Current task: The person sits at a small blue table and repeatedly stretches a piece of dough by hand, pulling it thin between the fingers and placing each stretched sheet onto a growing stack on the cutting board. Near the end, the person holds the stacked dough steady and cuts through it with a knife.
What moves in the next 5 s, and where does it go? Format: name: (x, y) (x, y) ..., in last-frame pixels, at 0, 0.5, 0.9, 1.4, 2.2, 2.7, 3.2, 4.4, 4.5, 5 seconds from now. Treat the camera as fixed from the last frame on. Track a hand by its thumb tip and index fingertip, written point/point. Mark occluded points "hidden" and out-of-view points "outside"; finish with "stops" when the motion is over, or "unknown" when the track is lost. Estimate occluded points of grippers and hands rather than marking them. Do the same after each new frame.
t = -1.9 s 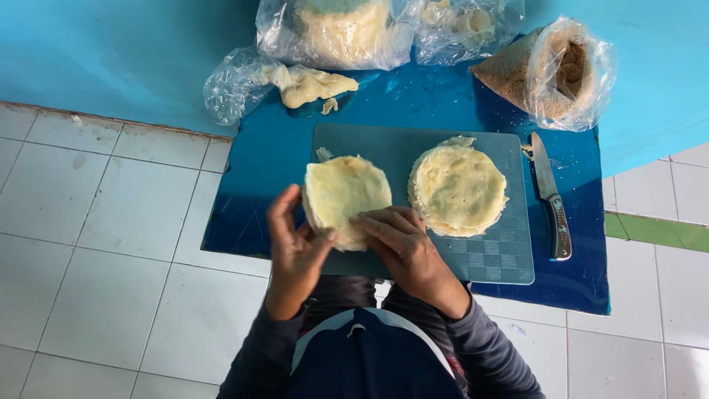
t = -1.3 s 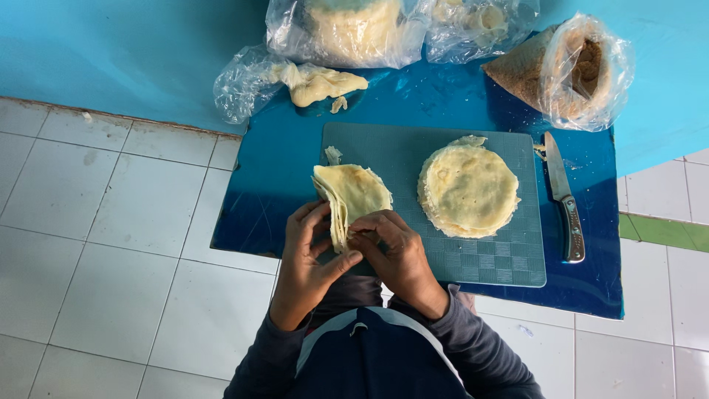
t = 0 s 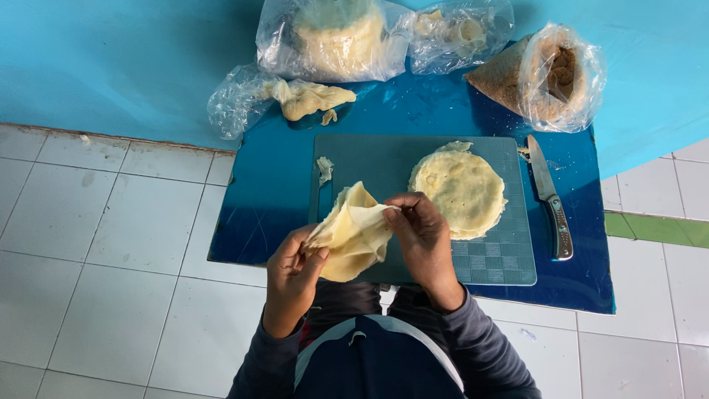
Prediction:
small stack of dough wrappers: (348, 234) (339, 243) (356, 240) (331, 259) (317, 239) (304, 239) (293, 240) (284, 247) (285, 247) (322, 248)
thin dough wrapper: hidden (350, 234) (373, 244) (381, 256) (423, 250) (447, 256) (464, 269) (459, 186) (459, 188) (455, 194)
left hand: (327, 250)/(326, 227) (321, 239)/(313, 225) (350, 259)/(341, 247) (310, 254)/(300, 245) (276, 242)/(277, 228) (266, 245)/(267, 228) (252, 245)/(255, 229) (240, 245)/(244, 230) (244, 246)/(247, 231) (284, 243)/(287, 228)
right hand: (386, 215)/(385, 209) (367, 249)/(368, 240) (365, 254)/(373, 234) (400, 243)/(395, 235) (485, 242)/(475, 234) (511, 254)/(503, 244) (540, 261)/(532, 258) (452, 227)/(441, 202) (453, 228)/(444, 203) (409, 255)/(415, 223)

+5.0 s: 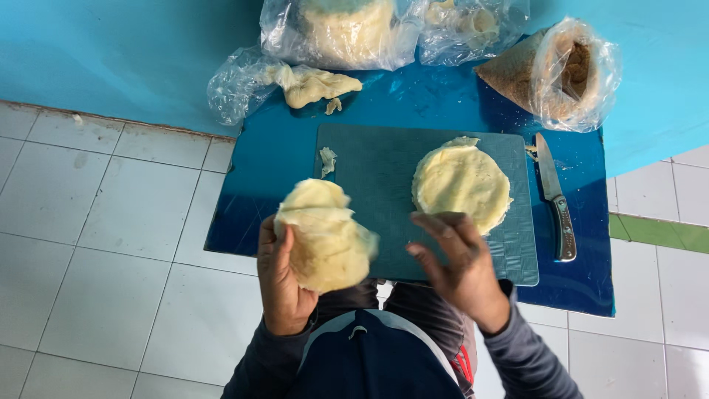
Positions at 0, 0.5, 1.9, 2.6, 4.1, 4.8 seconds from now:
small stack of dough wrappers: (323, 237) (345, 246) (347, 245) (348, 251) (316, 258) (327, 256)
torn thin dough wrapper: hidden hidden (382, 239) (374, 241) (480, 140) (489, 156)
left hand: (285, 231)/(288, 216) (315, 237)/(319, 226) (332, 249)/(335, 222) (333, 249)/(328, 240) (278, 233)/(287, 230) (292, 231)/(300, 229)
right hand: (411, 247)/(419, 216) (368, 230)/(369, 221) (399, 230)/(397, 221) (382, 244)/(380, 224) (496, 124)/(491, 114) (491, 132)/(476, 126)

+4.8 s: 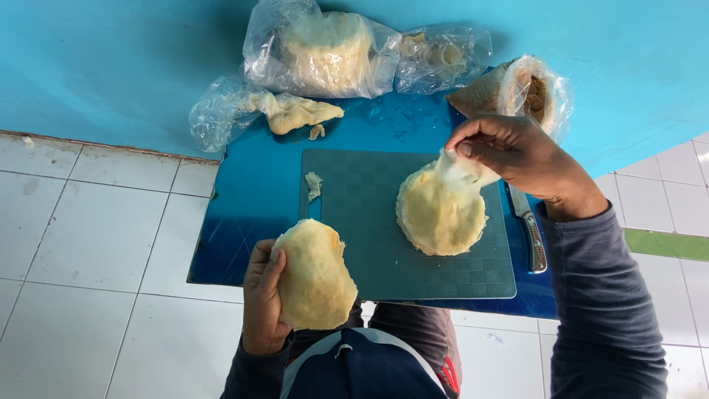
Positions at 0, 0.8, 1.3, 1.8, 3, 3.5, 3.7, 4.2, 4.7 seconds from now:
small stack of dough wrappers: (312, 275) (316, 274) (319, 272) (356, 257) (352, 229) (344, 237) stops
torn thin dough wrapper: (461, 174) (449, 176) (438, 205) stops
left hand: (277, 251)/(284, 249) (280, 250)/(286, 248) (285, 249)/(289, 246) (318, 245)/(332, 237) (358, 266)/(343, 234) (344, 267)/(328, 236) (353, 272)/(329, 237) (342, 267)/(333, 243) (353, 277)/(329, 245)
right hand: (462, 153)/(448, 147) (456, 217)/(447, 204) (440, 268)/(429, 243) (403, 286)/(407, 272) (359, 273)/(365, 257) (358, 263)/(355, 260) (355, 264)/(352, 262) (345, 283)/(350, 270) (356, 262)/(364, 252)

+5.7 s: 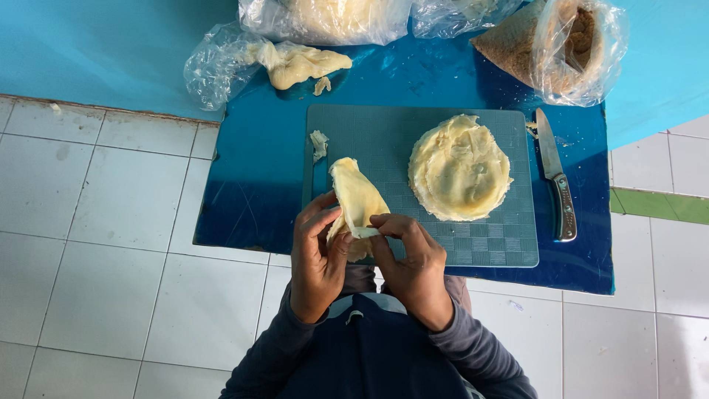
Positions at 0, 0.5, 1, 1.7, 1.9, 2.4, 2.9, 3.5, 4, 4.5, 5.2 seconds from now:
small stack of dough wrappers: (357, 206) (356, 207) (356, 205) (355, 207) (356, 208) (359, 211) (361, 210) (352, 212) (349, 236) (324, 237) (303, 227)
thin dough wrapper: hidden hidden hidden hidden hidden hidden hidden (370, 218) (384, 239) (402, 244) (493, 264)
left hand: (352, 235)/(337, 209) (350, 236)/(330, 210) (349, 234)/(333, 214) (357, 235)/(334, 220) (351, 230)/(332, 222) (349, 233)/(337, 227) (345, 236)/(332, 227) (349, 221)/(326, 200) (342, 240)/(337, 222) (278, 229)/(283, 206) (258, 213)/(271, 190)
right hand: (374, 234)/(385, 227) (377, 240)/(384, 238) (354, 252)/(369, 223) (374, 230)/(375, 228) (377, 235)/(380, 232) (381, 229)/(383, 215) (368, 227)/(378, 214) (378, 221)/(381, 210) (383, 247)/(381, 229) (450, 221)/(438, 205) (532, 262)/(521, 240)

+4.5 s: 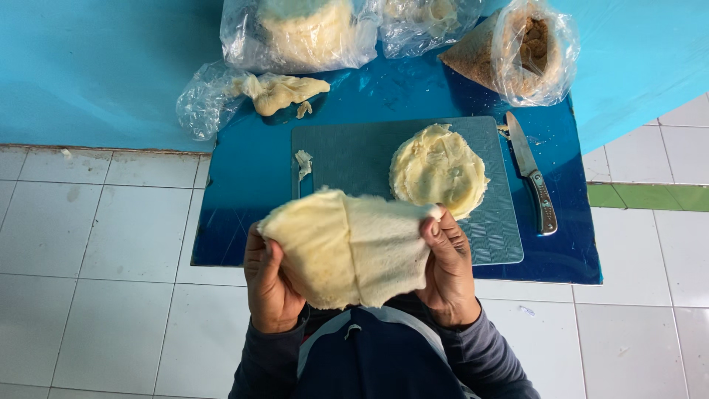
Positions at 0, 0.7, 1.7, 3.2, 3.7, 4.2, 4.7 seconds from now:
small stack of dough wrappers: (314, 248) (295, 241) (308, 242) (365, 238) (364, 240) (354, 250) (336, 253)
thin dough wrapper: (388, 248) (479, 262) (443, 169) (438, 172) stops
left hand: (270, 244)/(274, 222) (251, 231)/(263, 209) (265, 232)/(276, 211) (353, 257)/(355, 251) (356, 261)/(360, 255) (339, 265)/(342, 257) (323, 257)/(307, 254)
right hand: (432, 223)/(421, 209) (516, 257)/(505, 236) (438, 203)/(425, 177) (377, 269)/(381, 249) (382, 258)/(385, 250) (382, 257)/(378, 233) (410, 232)/(403, 230)

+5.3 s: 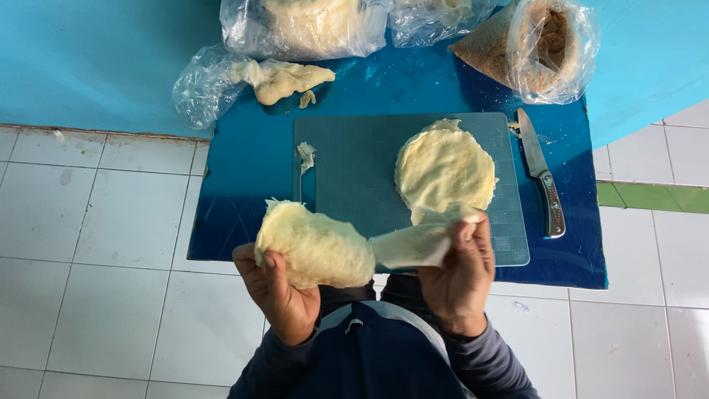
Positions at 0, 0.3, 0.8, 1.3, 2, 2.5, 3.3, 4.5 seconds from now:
small stack of dough wrappers: (315, 248) (297, 244) (301, 245) (309, 242) (352, 221) (351, 221) (352, 225) (353, 236)
thin dough wrapper: (427, 239) (471, 258) (445, 169) (448, 166) (445, 170) stops
left hand: (269, 259)/(263, 245) (250, 242)/(254, 231) (255, 242)/(257, 234) (269, 239)/(269, 232) (344, 256)/(339, 231) (350, 259)/(347, 248) (351, 263)/(351, 254) (347, 258)/(336, 238)
right hand: (467, 224)/(459, 214) (510, 219)/(494, 217) (446, 178)/(427, 160) (410, 218)/(417, 184) (355, 272)/(366, 240) (359, 272)/(364, 246) (376, 257)/(377, 254) (387, 236)/(393, 234)

